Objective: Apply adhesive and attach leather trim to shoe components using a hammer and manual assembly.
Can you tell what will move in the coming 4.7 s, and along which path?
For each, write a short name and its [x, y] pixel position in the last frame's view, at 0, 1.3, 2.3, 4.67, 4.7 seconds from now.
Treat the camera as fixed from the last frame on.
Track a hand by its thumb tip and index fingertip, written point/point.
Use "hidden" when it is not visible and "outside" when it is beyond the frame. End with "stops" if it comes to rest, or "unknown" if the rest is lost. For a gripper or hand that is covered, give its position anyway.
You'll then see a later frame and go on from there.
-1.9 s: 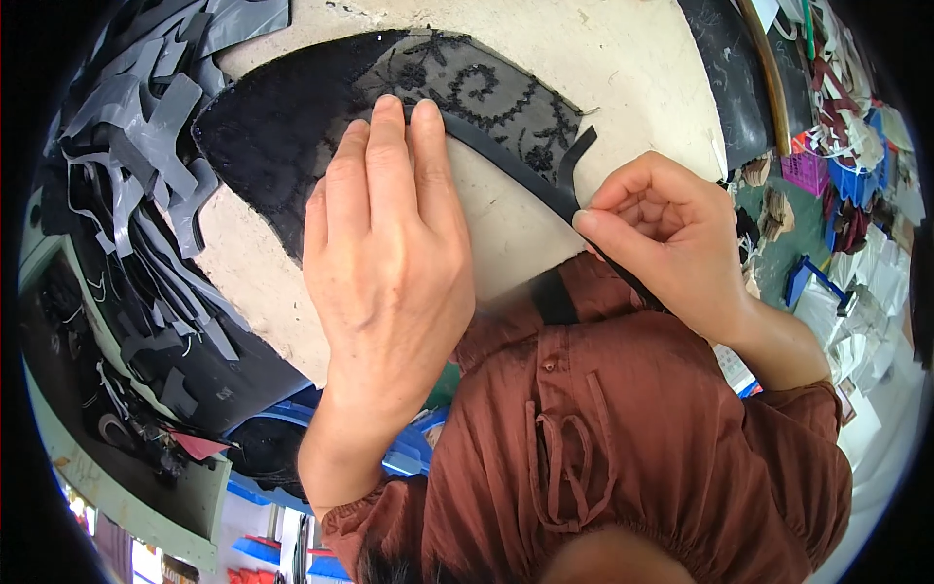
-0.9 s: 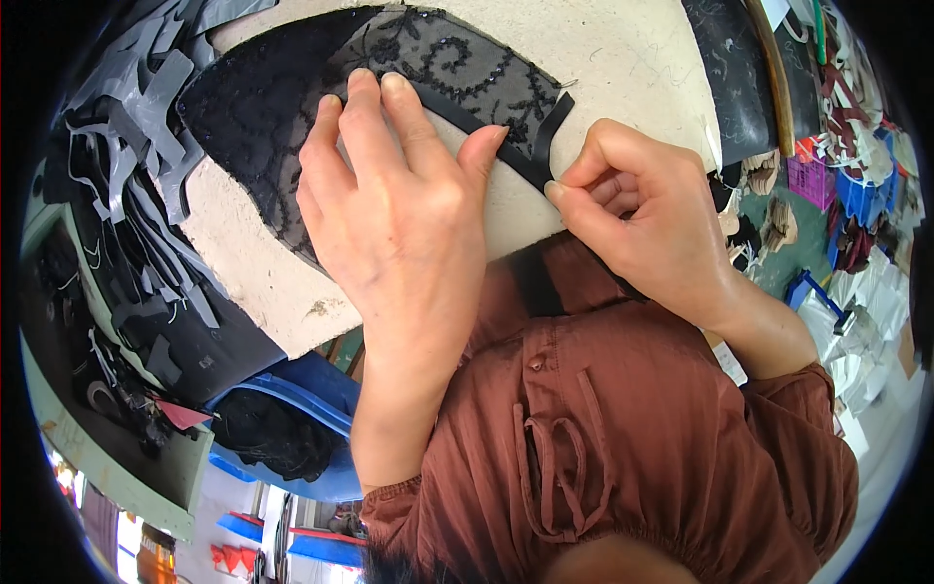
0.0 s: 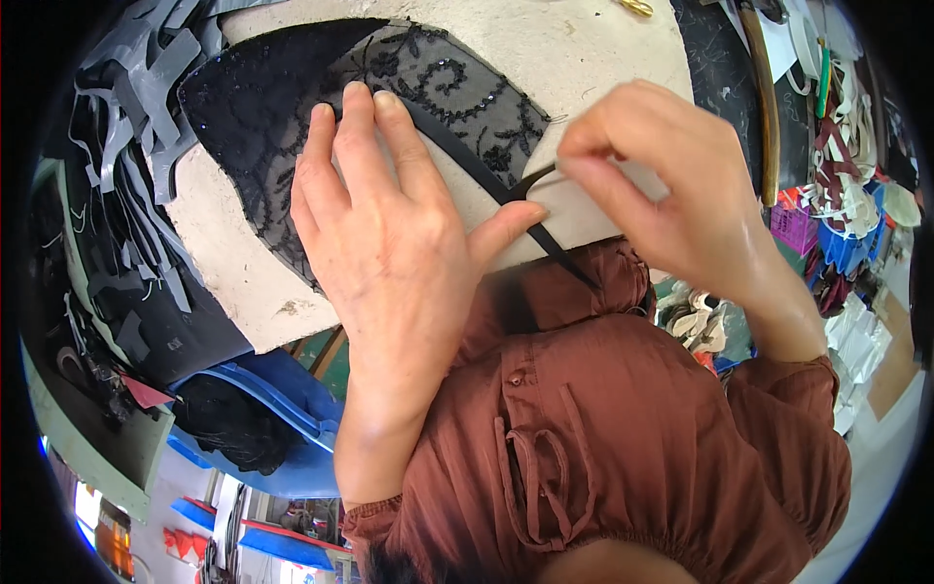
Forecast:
black lace shoe upper: [314, 76] [312, 78] [308, 102] outside outside
narrow black binding strip: [452, 146] [456, 149] [363, 121] [574, 229] [574, 229]
left hand: [511, 203]/[389, 101] [500, 201]/[388, 102] [348, 247]/[315, 192] [69, 381]/[81, 375] [72, 366]/[83, 360]
right hand: [581, 175]/[584, 161] [565, 200]/[534, 162] [414, 125]/[356, 98] [173, 544]/[156, 565] [204, 555]/[179, 574]

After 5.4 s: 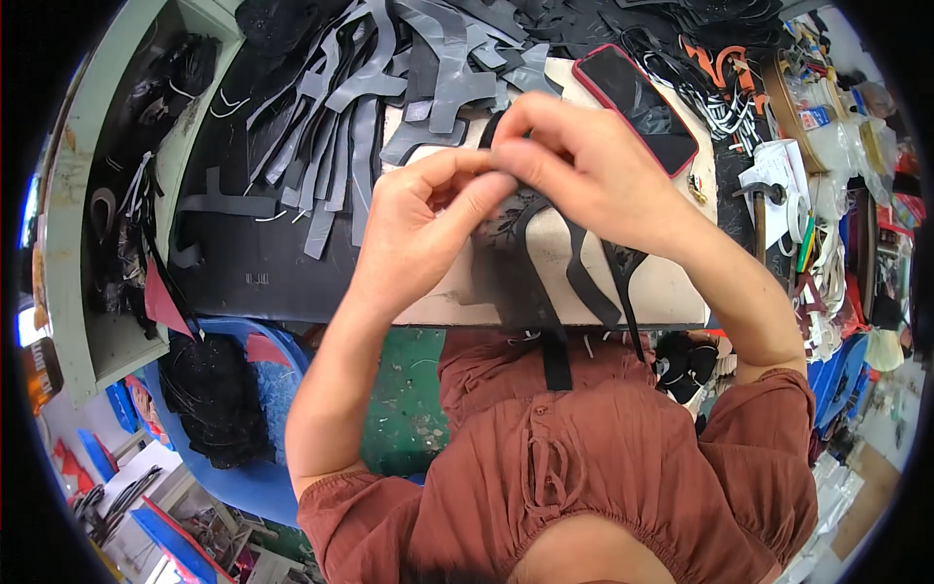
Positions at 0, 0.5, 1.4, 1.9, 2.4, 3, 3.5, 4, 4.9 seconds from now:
black lace shoe upper: [511, 216] [540, 231] [778, 162] [561, 99] [540, 121] [535, 128] [532, 127] [516, 129] [496, 146]
narrow black binding strip: [628, 307] [575, 229] [813, 173] [559, 150] [543, 170] [541, 173] [539, 170] [490, 198] [483, 213]
U-shaped black leather trim: [562, 234] [676, 476] [588, 204] [553, 171] [553, 171] [553, 171] [553, 171] [503, 208] [507, 225]
left hand: [493, 186]/[494, 161] [625, 523]/[663, 506] [583, 270]/[592, 195] [494, 172]/[456, 112] [494, 175]/[489, 157] [491, 179]/[486, 161] [491, 176]/[484, 160] [478, 191]/[471, 174] [486, 245]/[474, 215]
right hand: [505, 151]/[512, 147] [628, 237]/[635, 221] [848, 194]/[842, 189] [618, 120]/[603, 120] [597, 146]/[596, 152] [590, 151]/[597, 149] [589, 147]/[594, 115] [558, 191]/[549, 173] [524, 218]/[535, 177]

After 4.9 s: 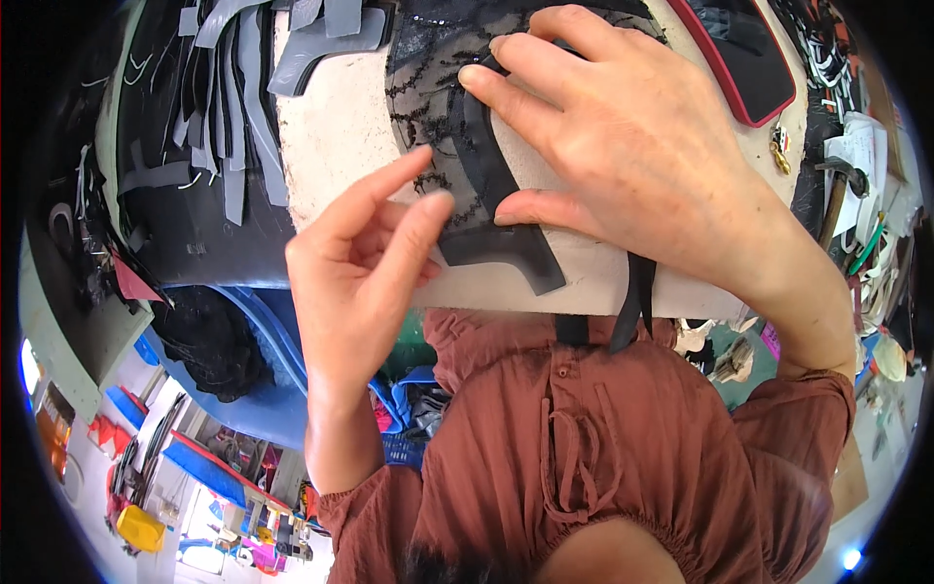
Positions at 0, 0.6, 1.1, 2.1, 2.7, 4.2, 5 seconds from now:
black lace shoe upper: [460, 36] [437, 68] [432, 82] [440, 99] [452, 66] outside outside
narrow black binding strip: [460, 124] [456, 127] [458, 127] [463, 133] [464, 124] [625, 98] [604, 64]
U-shaped black leather trim: [485, 153] [494, 164] [498, 164] [507, 171] [503, 160] [597, 117] [568, 77]
left hand: [435, 208]/[420, 156] [449, 242]/[433, 190] [456, 240]/[438, 196] [542, 317]/[474, 247] [541, 309]/[496, 241] [572, 149]/[601, 81] [624, 170]/[621, 96]
right hand: [499, 165]/[522, 94] [521, 226]/[529, 82] [512, 207]/[502, 68] [534, 206]/[522, 76] [545, 188]/[497, 79] [661, 246]/[673, 247] [660, 231]/[666, 225]

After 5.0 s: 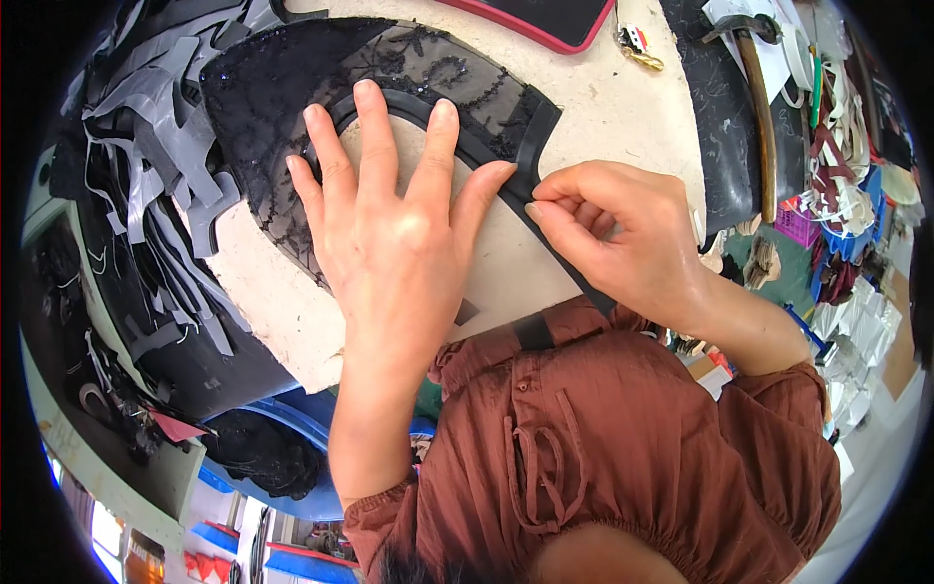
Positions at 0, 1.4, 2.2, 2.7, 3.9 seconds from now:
black lace shoe upper: [321, 73] [327, 75] [300, 97] [288, 123] [279, 194]
narrow black binding strip: [409, 93] [402, 87] [340, 108] [338, 112] [293, 169]
U-shaped black leather trim: [412, 111] [406, 104] [344, 120] [346, 118] [303, 175]
wooden-handled hammer: [760, 102] [764, 92] [620, 166] [359, 29] [482, 330]
left hand: [483, 172]/[440, 111] [512, 181]/[432, 103] [487, 216]/[413, 91] [321, 232]/[303, 201] [312, 265]/[263, 199]
right hand: [545, 209]/[548, 200] [743, 78]/[761, 66] [617, 188]/[595, 138] [432, 87]/[404, 28] [527, 289]/[431, 251]

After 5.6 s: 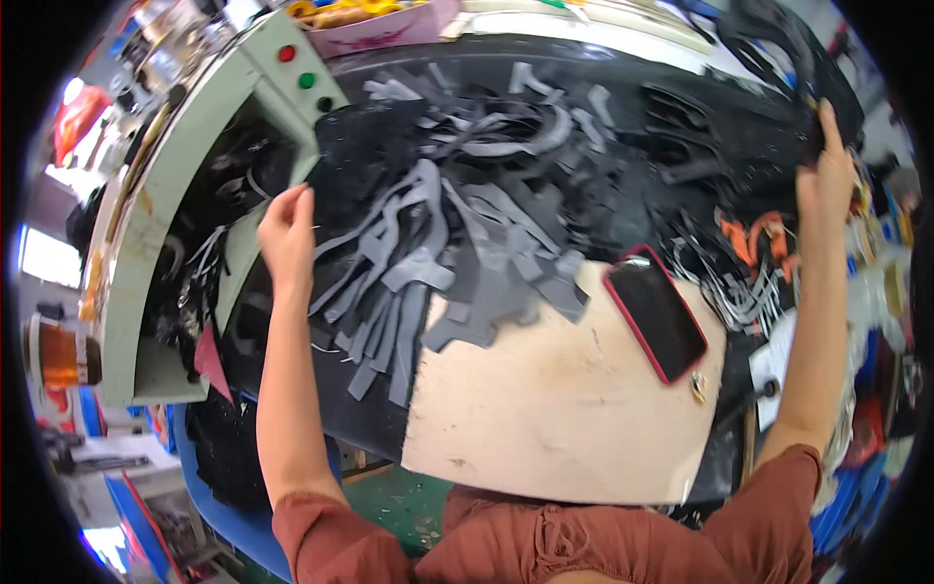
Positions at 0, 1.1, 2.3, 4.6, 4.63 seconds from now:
black lace shoe upper: [358, 146] [409, 267] [610, 393] stops
narrow black binding strip: hidden hidden [726, 383] [678, 425] [677, 425]
left hand: [306, 193]/[304, 187] [302, 222]/[301, 193] [674, 328]/[677, 335] [619, 446]/[622, 423] [617, 443]/[621, 419]
right hand: [817, 119]/[814, 111] [619, 335]/[658, 240] [733, 394]/[739, 389] [726, 449]/[724, 444] [731, 450]/[729, 444]

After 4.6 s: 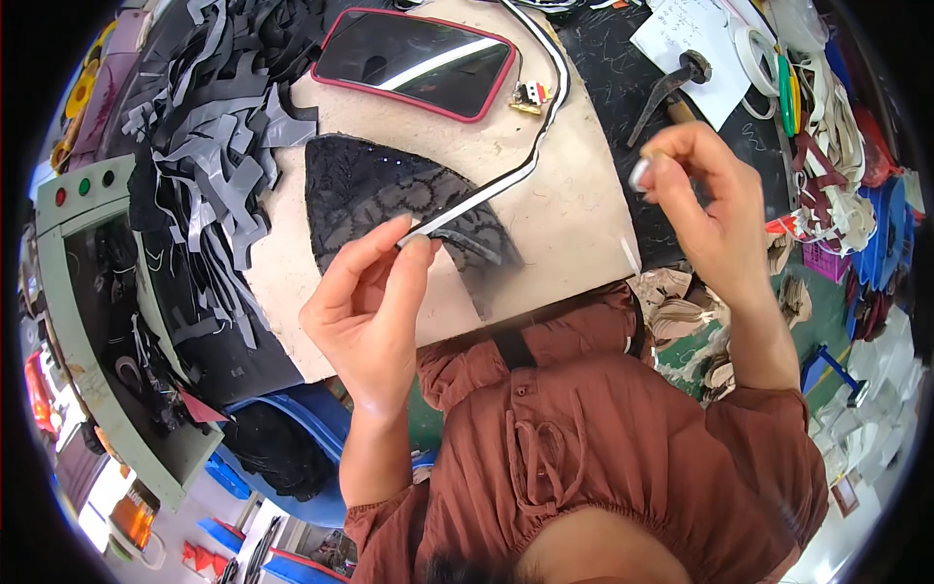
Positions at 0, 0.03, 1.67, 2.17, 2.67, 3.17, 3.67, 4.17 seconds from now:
narrow black binding strip: [518, 172] [519, 173] [422, 156] [497, 117] [389, 93] [186, 214] [127, 313] [148, 332]
white backing paper strip: [641, 175] [648, 181] hidden [545, 326] stops
left hand: [425, 250]/[407, 219] [421, 248]/[402, 214] [239, 283]/[237, 262] [451, 148]/[448, 143] [334, 199]/[296, 164] [158, 268]/[141, 246] [148, 323]/[114, 317] [120, 337]/[101, 355]

